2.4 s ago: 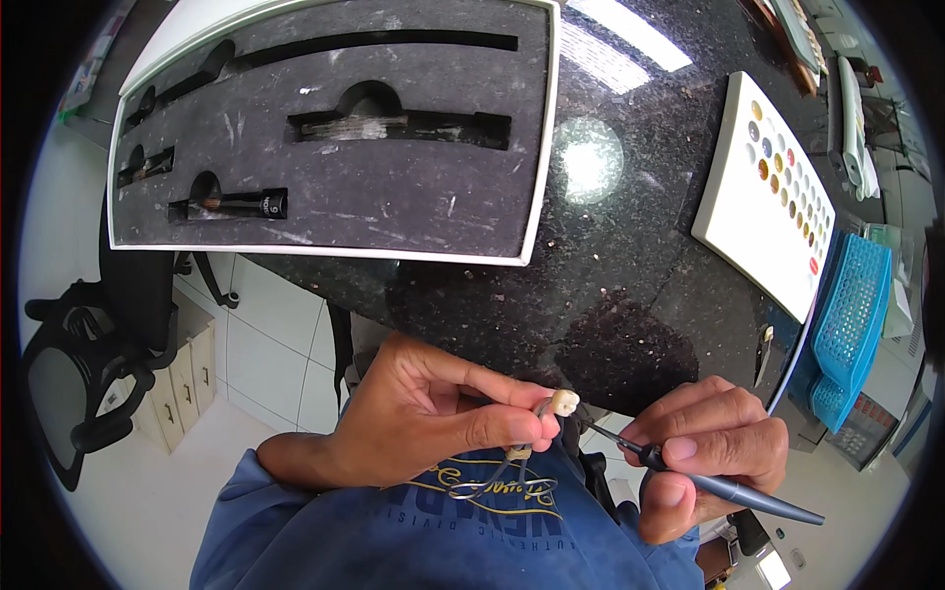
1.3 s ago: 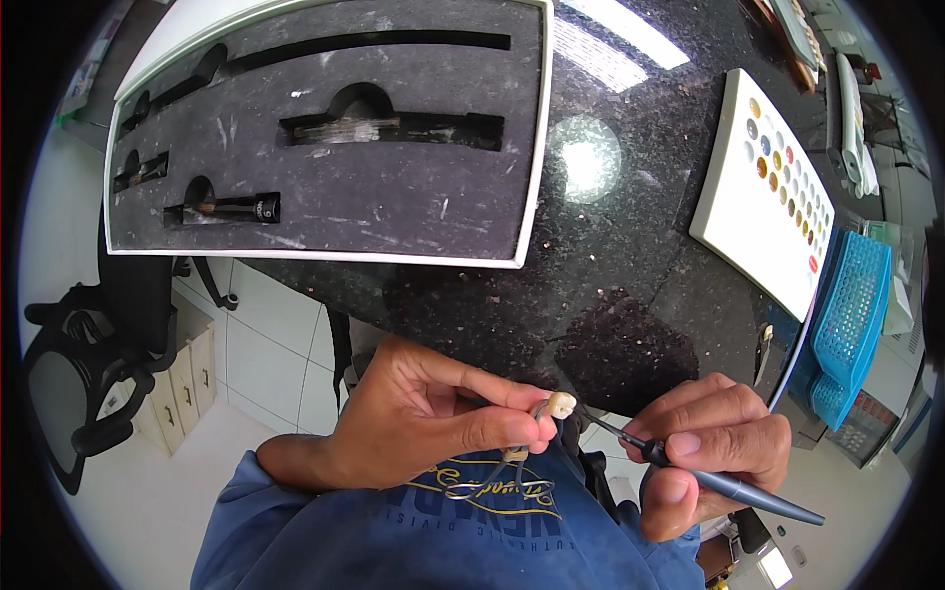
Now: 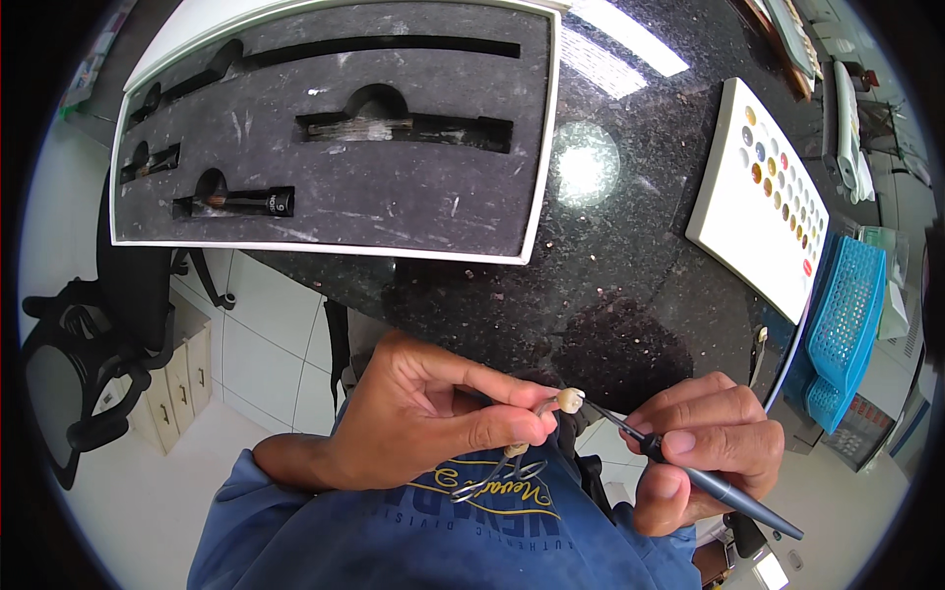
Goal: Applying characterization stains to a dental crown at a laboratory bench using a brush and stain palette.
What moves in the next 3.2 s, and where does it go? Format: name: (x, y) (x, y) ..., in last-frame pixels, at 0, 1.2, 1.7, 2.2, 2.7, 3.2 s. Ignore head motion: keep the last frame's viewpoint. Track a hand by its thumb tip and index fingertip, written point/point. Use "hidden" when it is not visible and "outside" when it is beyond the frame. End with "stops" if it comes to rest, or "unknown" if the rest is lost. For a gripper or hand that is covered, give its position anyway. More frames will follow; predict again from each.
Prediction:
dark blue fine-tip stain brush: (697, 475) (711, 511) (759, 415) (634, 493) (630, 476) (635, 488)
metal forceps with dental crown: (518, 447) (525, 446) (569, 444) (572, 423) (595, 428) (607, 436)
tooth shade guide tab: (759, 355) (759, 355) (739, 343) (647, 448) (631, 432) (646, 438)
left hand: (529, 435)/(548, 401) (526, 428)/(541, 402) (565, 439)/(583, 423) (589, 405)/(592, 393) (610, 413)/(614, 404) (619, 425)/(624, 413)
right hand: (631, 464)/(677, 443) (648, 499)/(685, 472) (750, 369)/(770, 363) (615, 458)/(621, 457) (623, 434)/(619, 433) (626, 454)/(629, 452)

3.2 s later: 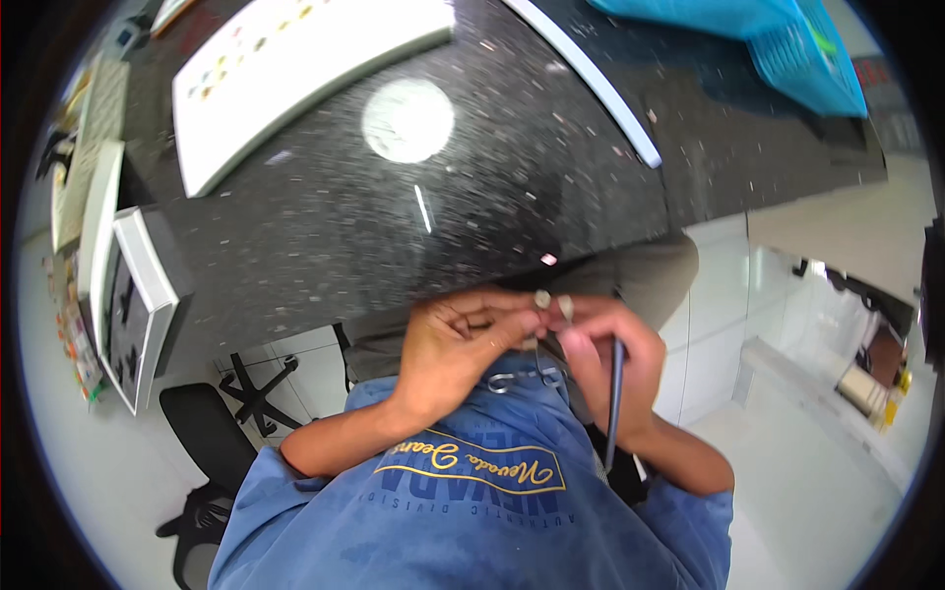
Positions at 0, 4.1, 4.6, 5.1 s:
dark blue fine-tip stain brush: (616, 383) outside outside outside
metal forceps with dental crown: (530, 342) hidden hidden (307, 425)
tooth shade guide tab: (567, 319) (354, 205) stops
right hand: (569, 350)/(573, 344) outside outside outside

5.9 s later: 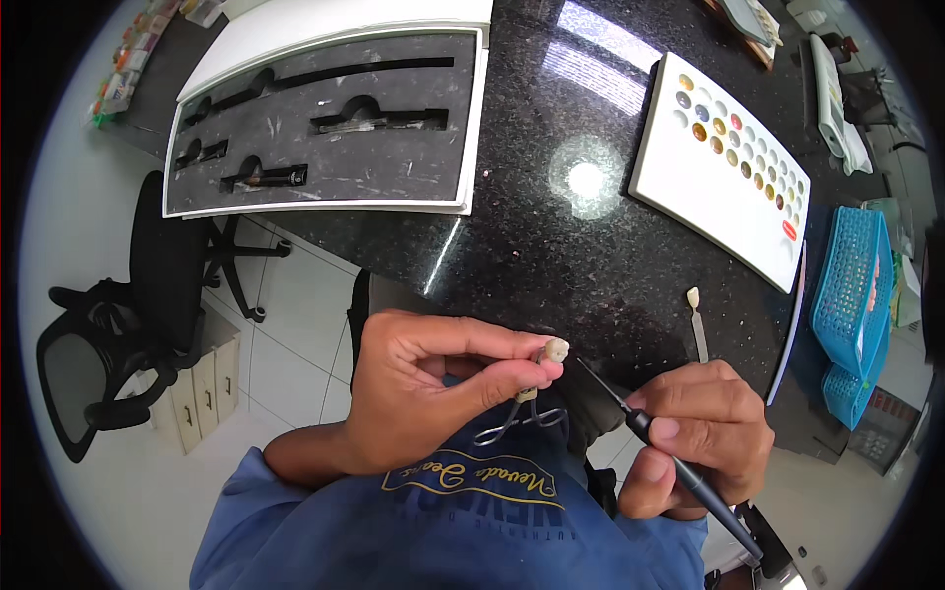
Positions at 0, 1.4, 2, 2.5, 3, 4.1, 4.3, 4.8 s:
dark blue fine-tip stain brush: (679, 465) (667, 460) (662, 465) (773, 465) (858, 264) (838, 256) (837, 420) (655, 461)
right hand: (628, 428)/(663, 424) (632, 444)/(653, 424) (601, 448)/(646, 425) (751, 470)/(796, 395) (800, 218)/(812, 205) (792, 219)/(809, 200) (803, 458)/(838, 414) (611, 432)/(643, 415)

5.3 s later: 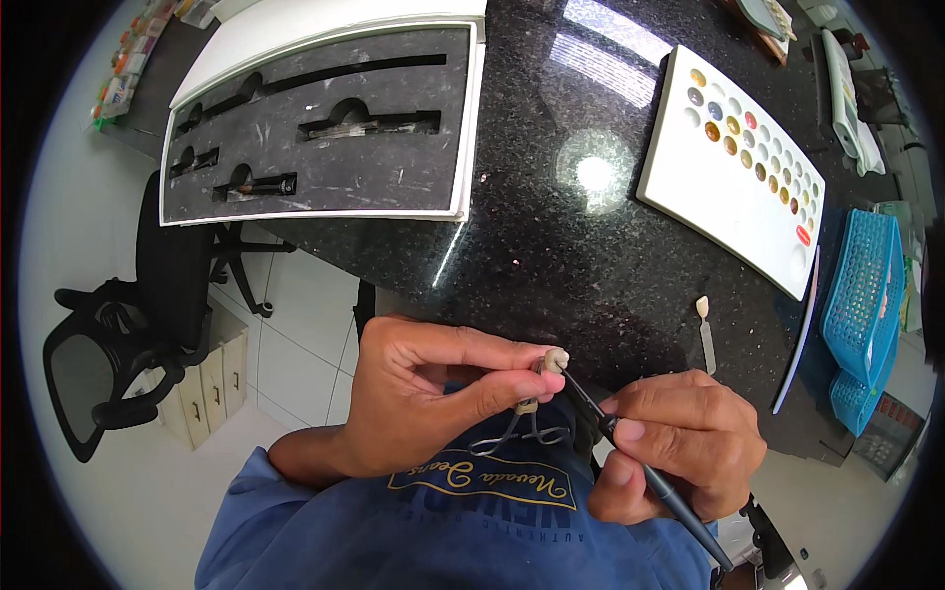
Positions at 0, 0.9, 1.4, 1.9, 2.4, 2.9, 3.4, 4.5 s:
dark blue fine-tip stain brush: (651, 475) (652, 475) (648, 477) (897, 294) (855, 263) (855, 260) (784, 442) (666, 468)
right hand: (584, 448)/(630, 426) (611, 446)/(635, 435) (615, 445)/(637, 435) (874, 253)/(868, 226) (796, 215)/(809, 203) (798, 212)/(809, 200) (801, 497)/(803, 431) (609, 448)/(646, 423)

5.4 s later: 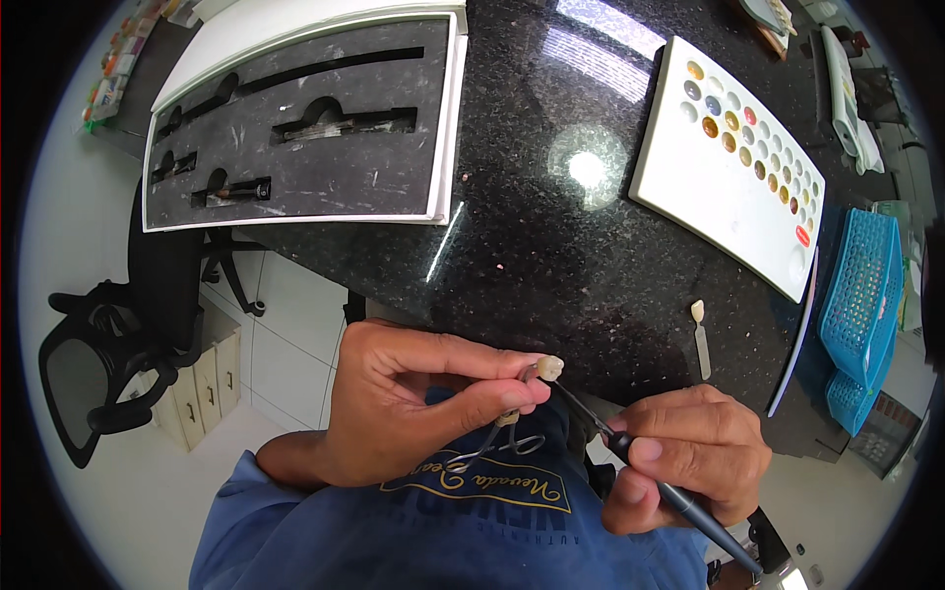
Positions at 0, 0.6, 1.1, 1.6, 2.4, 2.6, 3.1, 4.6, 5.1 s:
dark blue fine-tip stain brush: (659, 484) (659, 485) (728, 493) (732, 408) (621, 482) (625, 489) (634, 495) (873, 157) (863, 163)
metal forceps with dental crown: (508, 417) (508, 418) (507, 417) (551, 426) (610, 430) (613, 435) (618, 440) (465, 426) (470, 429)
tooth shade guide tab: (701, 339) (701, 339) (701, 339) (694, 340) (633, 429) (637, 435) (646, 442) (717, 338) (717, 338)
left hand: (521, 391)/(534, 366) (520, 391)/(532, 364) (509, 398)/(525, 367) (563, 410)/(576, 396) (632, 416)/(633, 407) (635, 421)/(637, 411) (641, 429)/(642, 422) (469, 401)/(475, 402) (480, 425)/(488, 403)
right hand: (616, 463)/(644, 444) (614, 460)/(638, 441) (688, 501)/(721, 472) (722, 366)/(734, 363) (629, 437)/(638, 440) (632, 445)/(639, 447) (640, 456)/(650, 459) (827, 135)/(820, 155) (817, 147)/(810, 165)

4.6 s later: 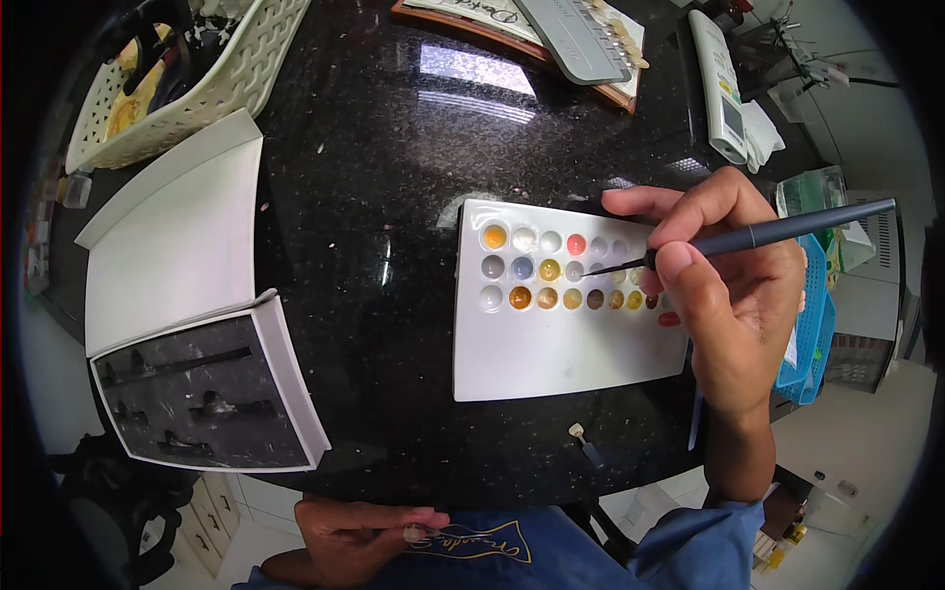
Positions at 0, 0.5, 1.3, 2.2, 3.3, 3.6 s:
dark blue fine-tip stain brush: (743, 237) (727, 250) (707, 262) (765, 295) (546, 568) (546, 574)
metal forceps with dental crown: (415, 537) (415, 542) (419, 546) (426, 539) (431, 526) (436, 527)
left hand: (410, 520)/(417, 517) (420, 540)/(423, 519) (423, 545)/(427, 524) (419, 532)/(427, 511) (440, 512)/(439, 490) (438, 512)/(438, 495)
right hand: (670, 246)/(669, 253) (656, 264)/(658, 266) (631, 262)/(641, 260) (750, 281)/(724, 262) (494, 545)/(520, 543) (506, 564)/(527, 546)

